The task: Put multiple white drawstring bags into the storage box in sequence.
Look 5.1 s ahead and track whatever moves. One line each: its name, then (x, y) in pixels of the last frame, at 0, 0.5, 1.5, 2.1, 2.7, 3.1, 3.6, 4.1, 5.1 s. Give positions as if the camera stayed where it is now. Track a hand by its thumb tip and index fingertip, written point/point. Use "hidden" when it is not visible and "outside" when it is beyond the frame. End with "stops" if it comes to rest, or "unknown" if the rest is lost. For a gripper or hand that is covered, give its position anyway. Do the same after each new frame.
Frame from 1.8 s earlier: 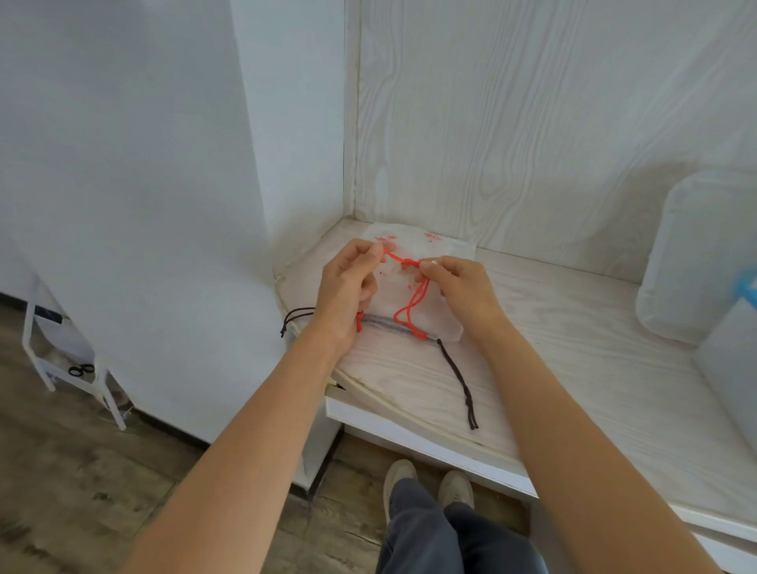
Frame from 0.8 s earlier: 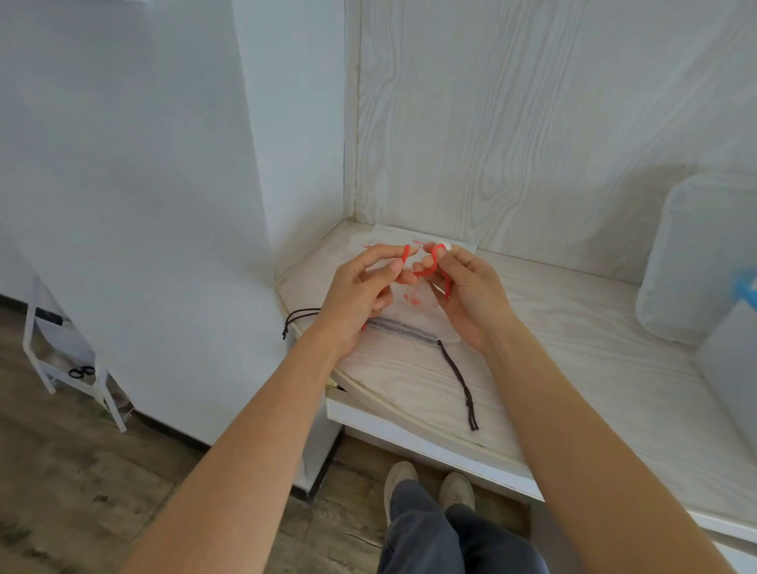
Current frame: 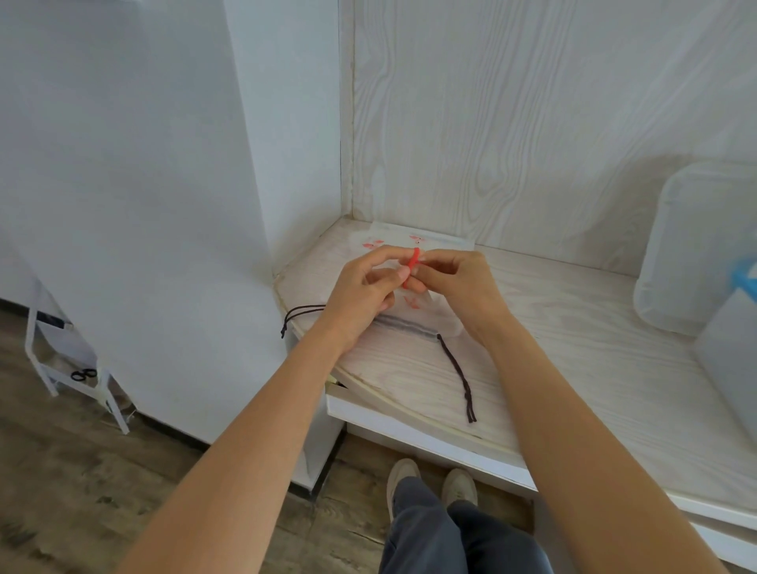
white bag with red drawstring: (412, 293) (410, 290) (411, 290) (406, 262) (405, 260) (407, 263) (403, 261) stops
left hand: (410, 269)/(421, 255) (403, 264)/(413, 255) (414, 273)/(397, 257) (410, 269)/(420, 263) (392, 257)/(412, 263) (406, 273)/(414, 264) (403, 272)/(410, 264) (398, 266)/(406, 258) (404, 268)/(405, 257)
right hand: (409, 266)/(402, 264) (417, 261)/(412, 257) (416, 254)/(414, 263) (429, 247)/(427, 251) (429, 249)/(428, 250) (424, 252)/(422, 252) (421, 250)/(416, 254) (428, 248)/(414, 246) (414, 265)/(414, 261)

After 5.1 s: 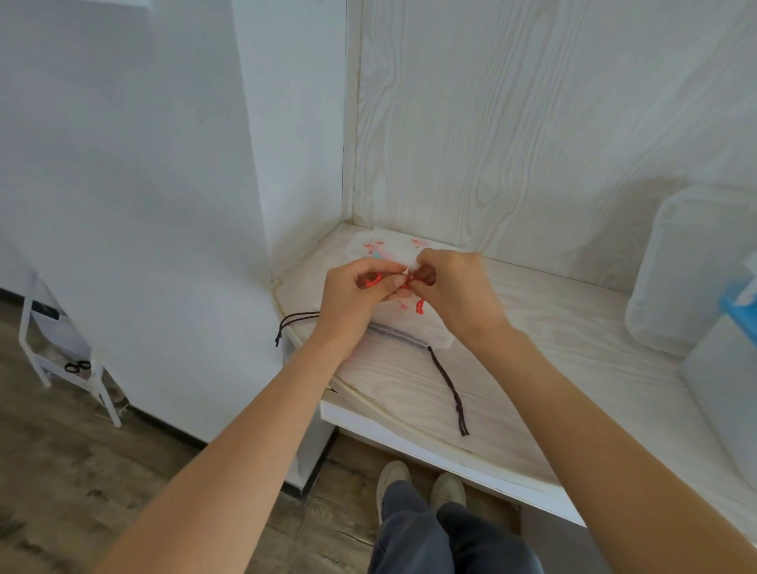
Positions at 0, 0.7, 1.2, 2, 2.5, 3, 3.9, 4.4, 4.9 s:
white bag with red drawstring: (402, 267) (404, 261) (404, 262) (404, 267) (399, 276) (395, 276) (413, 227) (531, 219) (752, 244)
left hand: (402, 279)/(403, 269) (396, 270)/(407, 260) (397, 271)/(402, 267) (399, 273)/(404, 278) (371, 262)/(374, 265) (343, 267)/(349, 269) (392, 227)/(368, 219) (549, 176)/(497, 186) outside
right hand: (412, 276)/(412, 272) (409, 266)/(410, 267) (407, 272)/(409, 269) (410, 276)/(411, 275) (412, 275)/(416, 276) (434, 277)/(432, 272) (440, 215)/(445, 215) (693, 174)/(716, 138) outside

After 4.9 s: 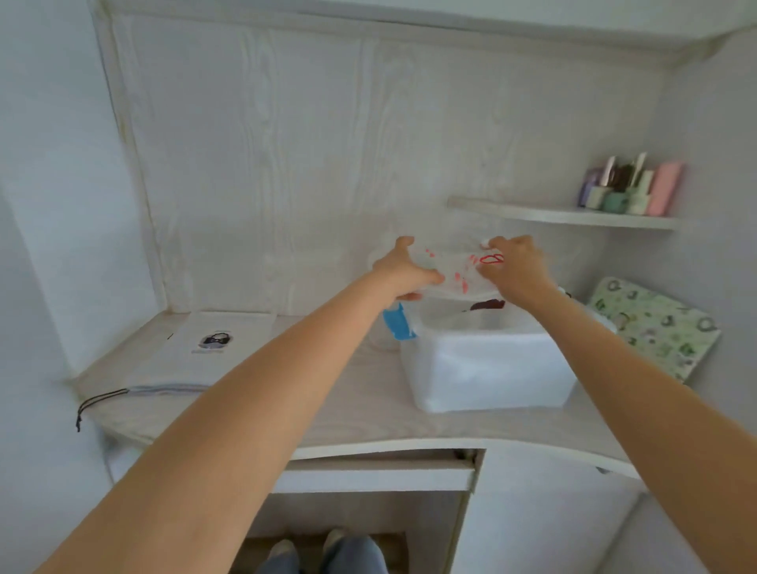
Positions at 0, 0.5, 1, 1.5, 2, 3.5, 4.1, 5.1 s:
white bag with red drawstring: (455, 272) (463, 310) (501, 306) stops
left hand: (443, 276)/(411, 238) (489, 317)/(458, 300) (383, 264)/(381, 248) (191, 344)/(197, 334) (212, 361)/(200, 340) (164, 331)/(161, 346) (170, 347)/(154, 348) (171, 332)/(187, 332)
right hand: (478, 262)/(484, 244) (499, 305)/(499, 293) (412, 266)/(407, 253) (223, 358)/(235, 334) (228, 350)/(235, 353) (238, 319)/(231, 334) (248, 347)/(248, 345) (187, 344)/(176, 350)

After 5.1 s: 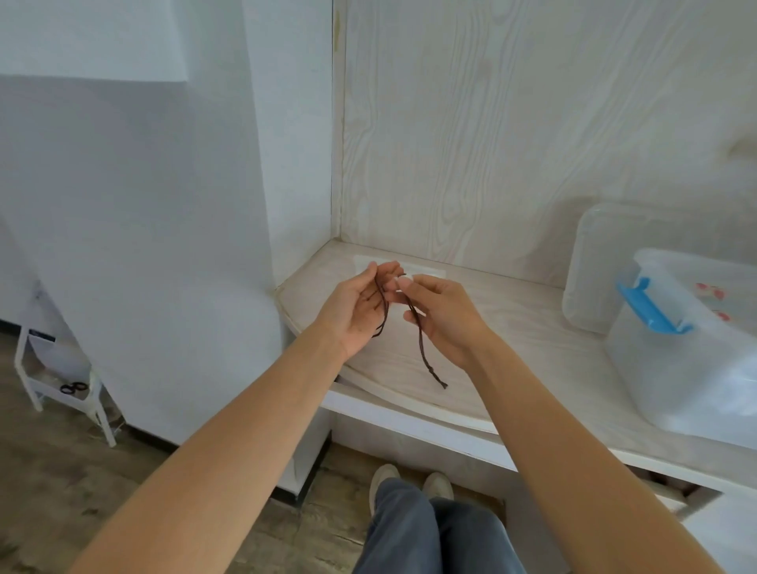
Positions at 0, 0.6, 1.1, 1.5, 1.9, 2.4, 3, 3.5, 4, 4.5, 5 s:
white bag with black drawstring: (400, 282) (403, 292) (396, 287) (400, 290) (403, 298) (406, 302) (424, 316) stops
left hand: (378, 265)/(396, 269) (390, 263)/(411, 270) (377, 256)/(397, 251) (386, 248)/(387, 273) (373, 230)/(377, 255) (374, 251)/(381, 266) (399, 273)/(425, 265) (402, 276)/(423, 276) (402, 273)/(423, 268) (414, 276)/(429, 270) (411, 281)/(397, 264)
right hand: (398, 282)/(387, 286) (400, 302)/(399, 302) (408, 294)/(412, 297) (419, 293)/(429, 305) (415, 285)/(410, 288) (435, 268)/(427, 267) (421, 274)/(407, 279) (410, 279)/(409, 290) (419, 278)/(407, 290) (420, 283)/(412, 283) (423, 269)/(421, 273)

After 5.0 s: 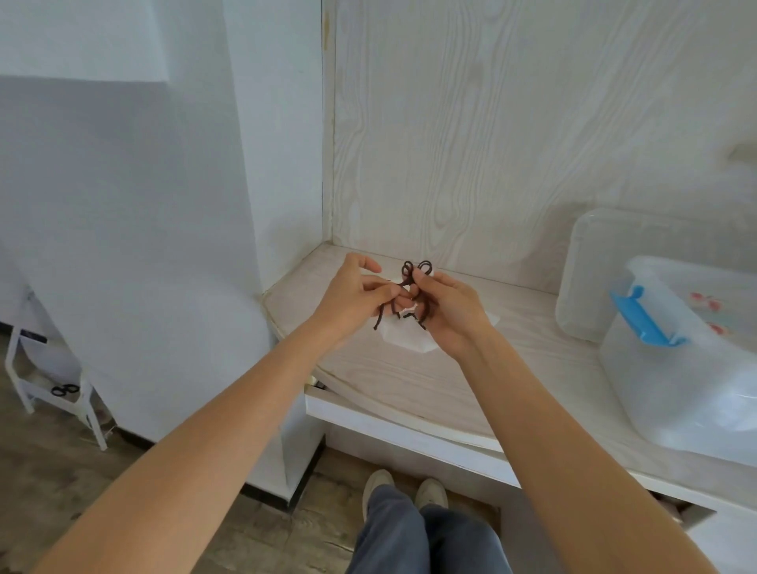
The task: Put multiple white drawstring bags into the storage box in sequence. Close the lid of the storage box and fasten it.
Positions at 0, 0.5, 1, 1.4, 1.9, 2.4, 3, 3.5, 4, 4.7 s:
white bag with black drawstring: (412, 328) (415, 318) (407, 321) (410, 323) (420, 320) (427, 322) (499, 277) outside (756, 300) (736, 325)
left hand: (397, 288)/(382, 271) (393, 280)/(378, 266) (386, 269)/(402, 274) (393, 281)/(398, 279) (372, 296)/(375, 291) (373, 298)/(375, 292) (498, 217)/(488, 183) outside outside (727, 245)/(707, 230)
right hand: (410, 276)/(407, 280) (411, 278)/(411, 282) (414, 268)/(409, 285) (416, 274)/(410, 283) (437, 288)/(440, 290) (450, 296)/(457, 297) (529, 203)/(535, 210) outside outside outside

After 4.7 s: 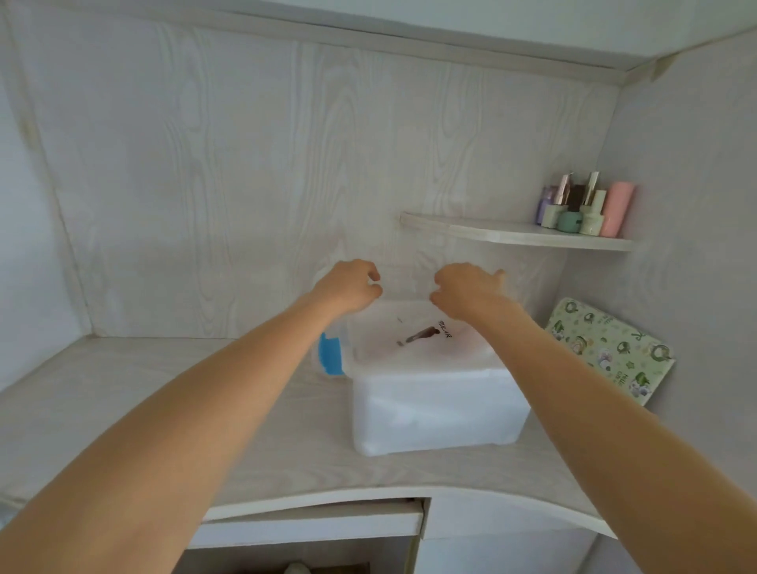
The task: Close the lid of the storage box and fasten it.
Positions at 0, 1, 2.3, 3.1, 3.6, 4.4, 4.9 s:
translucent storage box lid: (396, 290) (377, 285) (433, 299) (446, 326) (444, 332) stops
left hand: (379, 285)/(376, 275) (349, 269)/(346, 245) (387, 291)/(397, 272) (443, 374)/(458, 333) (449, 384)/(456, 349) (434, 387)/(455, 345) (443, 397)/(453, 343)
right hand: (444, 287)/(445, 288) (405, 263)/(405, 245) (483, 303)/(493, 282) (520, 356)/(531, 320) (546, 350)/(537, 353) (549, 344)/(544, 330) (537, 343)/(554, 357)

